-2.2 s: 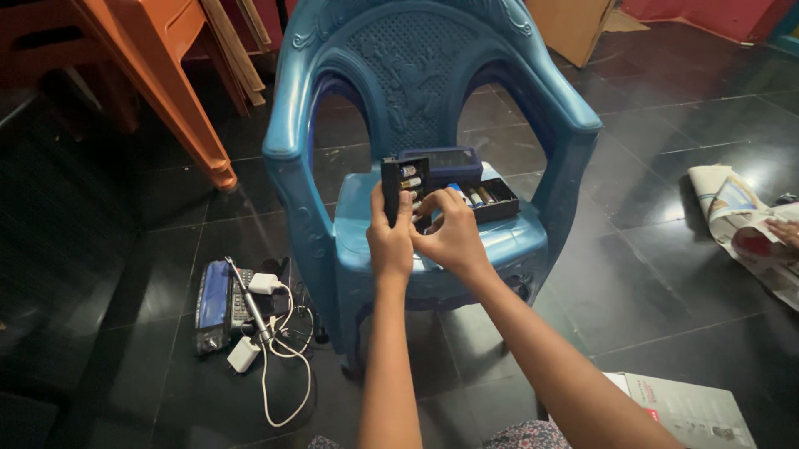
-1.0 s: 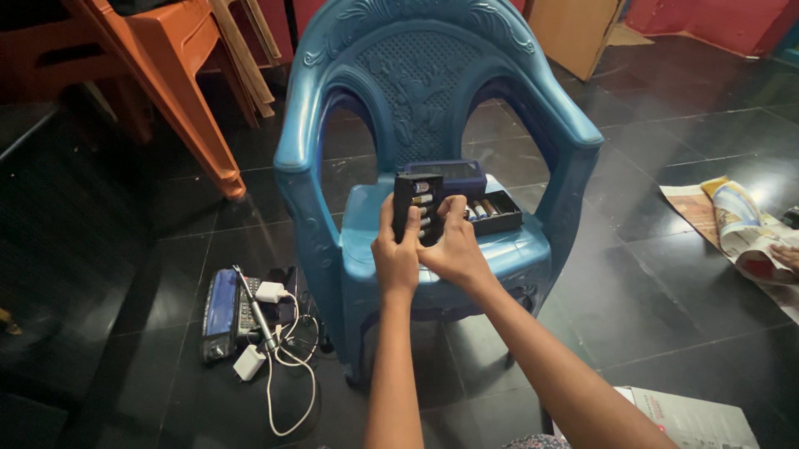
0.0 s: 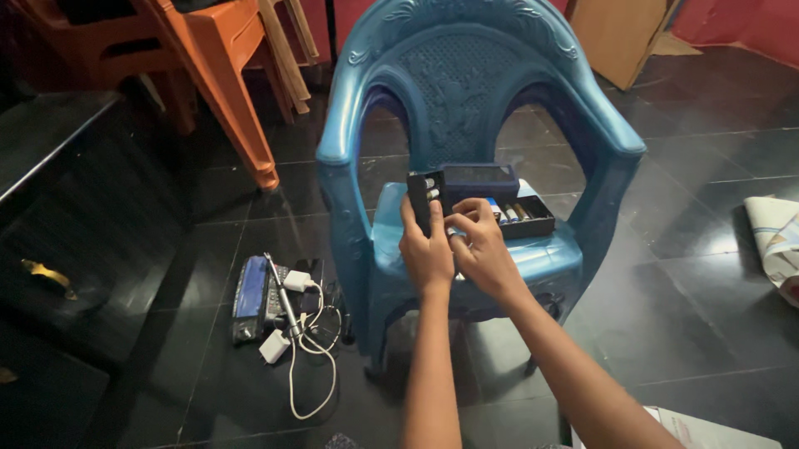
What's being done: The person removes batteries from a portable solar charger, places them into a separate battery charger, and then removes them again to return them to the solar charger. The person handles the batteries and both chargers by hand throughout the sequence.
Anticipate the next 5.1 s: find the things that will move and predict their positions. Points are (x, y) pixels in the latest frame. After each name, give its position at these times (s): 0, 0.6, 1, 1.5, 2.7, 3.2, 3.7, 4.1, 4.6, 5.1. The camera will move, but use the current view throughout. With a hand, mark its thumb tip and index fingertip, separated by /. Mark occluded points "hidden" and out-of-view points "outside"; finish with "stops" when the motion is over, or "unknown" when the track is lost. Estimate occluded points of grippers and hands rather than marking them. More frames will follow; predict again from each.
black battery charger: (427, 200) (429, 203) (440, 208) (453, 205) (456, 210) (440, 207) (440, 206) (447, 208) stops
blue and yellow AA battery: hidden (440, 216) (447, 226) hidden (451, 226) (446, 221) (446, 221) (452, 225) stops
blue and yellow AA battery: (433, 193) (431, 194) (446, 201) (456, 199) (460, 203) (443, 198) (444, 197) (452, 200) stops
left hand: (435, 204)/(415, 192) (425, 203)/(414, 194) (427, 201)/(429, 195) (427, 203)/(432, 194) (439, 206)/(437, 201) (428, 207)/(418, 206) (425, 205)/(420, 206) (434, 205)/(427, 206) (437, 205)/(427, 203) (446, 206)/(434, 202)
right hand: (455, 235)/(444, 222) (476, 217)/(471, 208) (464, 221)/(472, 212) (447, 226)/(466, 216) (466, 221)/(474, 225) (478, 213)/(476, 213) (473, 225)/(472, 222) (485, 219)/(482, 212) (479, 218)/(469, 213) (481, 231)/(467, 212)

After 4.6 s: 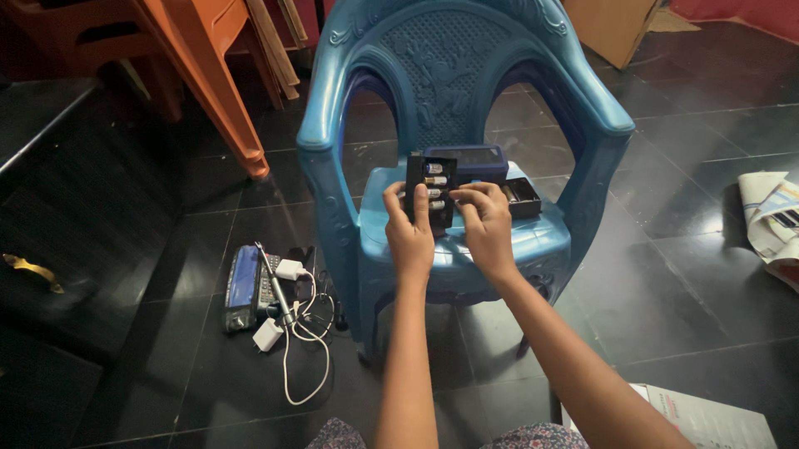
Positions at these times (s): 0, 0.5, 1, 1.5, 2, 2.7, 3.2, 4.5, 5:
black battery charger: (432, 191) (436, 189) (440, 190) (443, 188) (449, 189) (416, 183) (428, 180) (415, 195) (420, 211)
blue and yellow AA battery: (436, 180) (441, 181) (445, 182) (448, 184) (455, 184) (416, 172) (431, 169) hidden hidden
left hand: (420, 189)/(411, 188) (429, 190)/(418, 186) (422, 190)/(419, 189) (431, 191)/(422, 185) (440, 193)/(431, 188) (390, 195)/(392, 189) (413, 192)/(397, 173) (380, 194)/(372, 178) (341, 202)/(407, 182)
right hand: (464, 202)/(453, 197) (467, 215)/(453, 196) (438, 206)/(467, 188) (435, 207)/(466, 190) (437, 204)/(474, 194) (426, 231)/(443, 177) (448, 208)/(456, 166) (431, 227)/(436, 183) (431, 234)/(437, 176)

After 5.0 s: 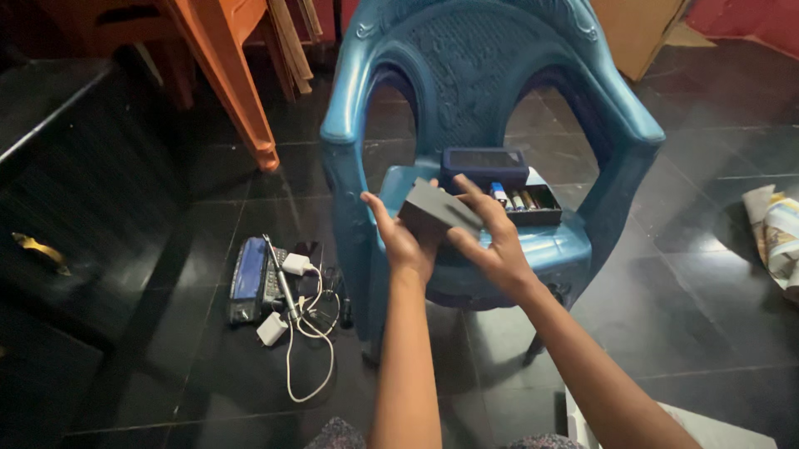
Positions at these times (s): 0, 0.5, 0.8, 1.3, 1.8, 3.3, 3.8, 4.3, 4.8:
black battery charger: (441, 213) (445, 220) (428, 226) (429, 224) (456, 197) (447, 201) (462, 212) (465, 217) (472, 220)
blue and yellow AA battery: hidden hidden hidden hidden hidden (448, 196) (465, 205) (459, 218) (463, 221)
left hand: (361, 200)/(426, 184) (356, 206)/(411, 187) (361, 210)/(411, 188) (367, 201)/(414, 182) (417, 184)/(438, 180) (410, 187)/(410, 191) (448, 201)/(430, 180) (440, 214)/(439, 195) (441, 218)/(442, 201)
right hand: (452, 237)/(462, 179) (442, 247)/(459, 184) (433, 251)/(430, 208) (436, 243)/(430, 207) (474, 193)/(452, 192) (480, 216)/(482, 193) (482, 205)/(478, 197) (467, 204)/(482, 181) (477, 207)/(475, 183)

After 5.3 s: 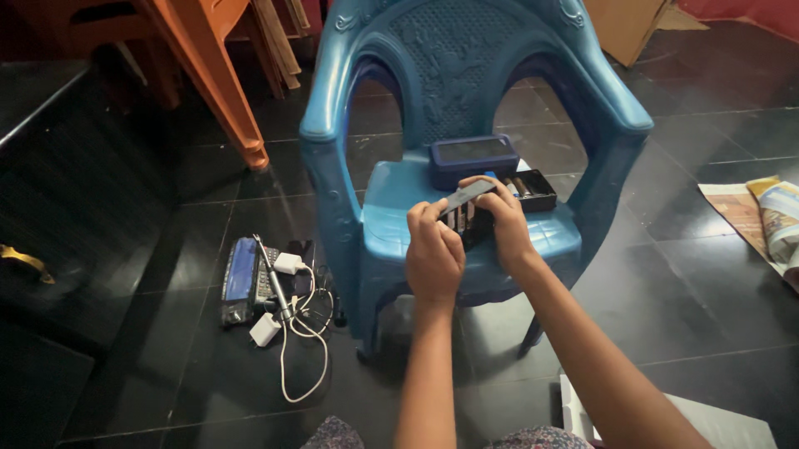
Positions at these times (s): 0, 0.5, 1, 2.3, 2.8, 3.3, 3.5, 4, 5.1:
black battery charger: (466, 212) (463, 215) (455, 216) (440, 195) (445, 199) (444, 198) (443, 198) stops
blue and yellow AA battery: (461, 218) (458, 216) (450, 208) (431, 196) (440, 201) (438, 204) (436, 205) stops
left hand: (441, 221)/(438, 200) (434, 215)/(434, 196) (468, 208)/(420, 194) (439, 205)/(403, 192) (458, 208)/(421, 189) (454, 210)/(424, 192) (457, 210)/(417, 188) (458, 214)/(422, 195) (456, 217)/(394, 184)
right hand: (482, 198)/(462, 184) (477, 202)/(463, 176) (464, 210)/(464, 174) (476, 201)/(467, 177) (475, 206)/(481, 165) (471, 210)/(480, 169) (470, 213)/(478, 169) (471, 213)/(474, 172) (471, 212)/(470, 179)

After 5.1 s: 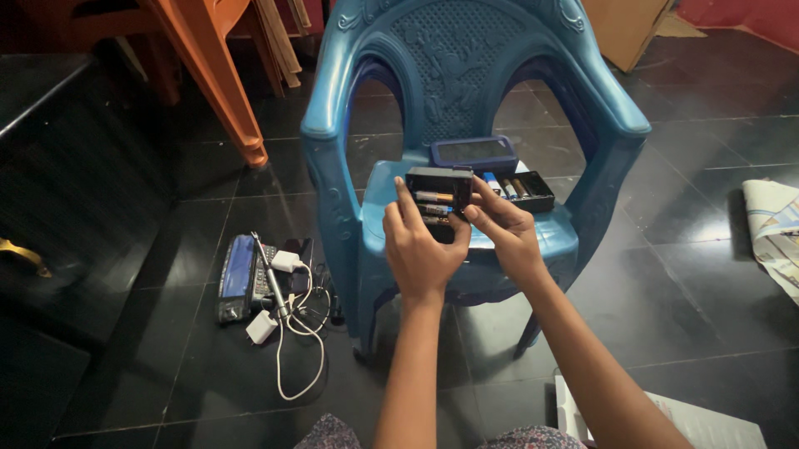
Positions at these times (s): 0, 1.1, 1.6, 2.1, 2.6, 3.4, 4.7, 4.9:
black battery charger: (438, 200) (439, 194) (449, 214) (438, 202) (453, 198) (439, 198) (432, 201) (440, 201)
blue and yellow AA battery: (436, 208) (436, 207) (445, 216) (442, 206) (446, 206) (453, 205) hidden hidden
left hand: (456, 215)/(396, 181) (454, 214)/(404, 185) (419, 183)/(427, 194) (425, 195)/(412, 190) (460, 209)/(432, 192) (438, 196)/(416, 191) (420, 202)/(402, 199) (435, 203)/(414, 196)
right hand: (471, 211)/(471, 178) (472, 211)/(466, 188) (474, 202)/(475, 175) (455, 216)/(456, 204) (477, 220)/(468, 208) (471, 222)/(472, 204) (488, 218)/(482, 209) (477, 221)/(475, 200)

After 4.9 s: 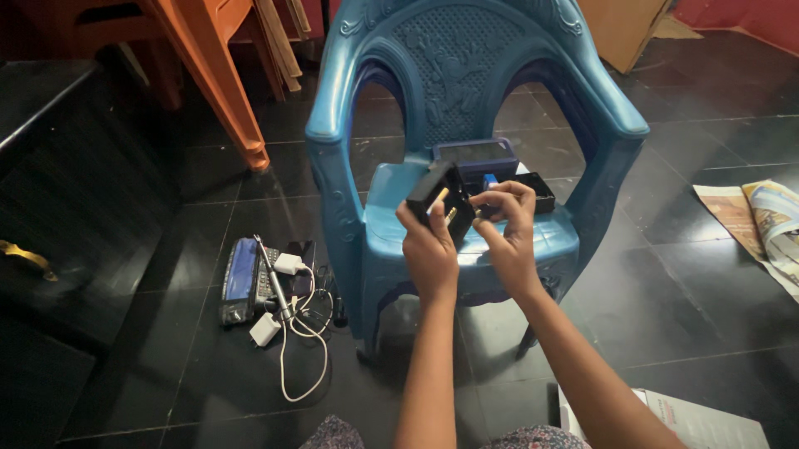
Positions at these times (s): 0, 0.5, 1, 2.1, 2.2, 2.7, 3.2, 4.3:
black battery charger: (442, 203) (453, 200) (461, 200) (466, 198) (466, 197) (465, 196) (466, 198) (467, 204)
left hand: (438, 206)/(417, 199) (456, 215)/(432, 201) (466, 220)/(440, 204) (469, 219)/(446, 203) (469, 220)/(446, 202) (468, 222)/(447, 208) (467, 224)/(446, 209) (466, 225)/(442, 197)
right hand: (479, 223)/(477, 202) (475, 223)/(468, 202) (490, 226)/(476, 204) (488, 223)/(479, 199) (488, 223)/(479, 198) (488, 233)/(476, 202) (487, 232)/(478, 201) (461, 219)/(487, 196)

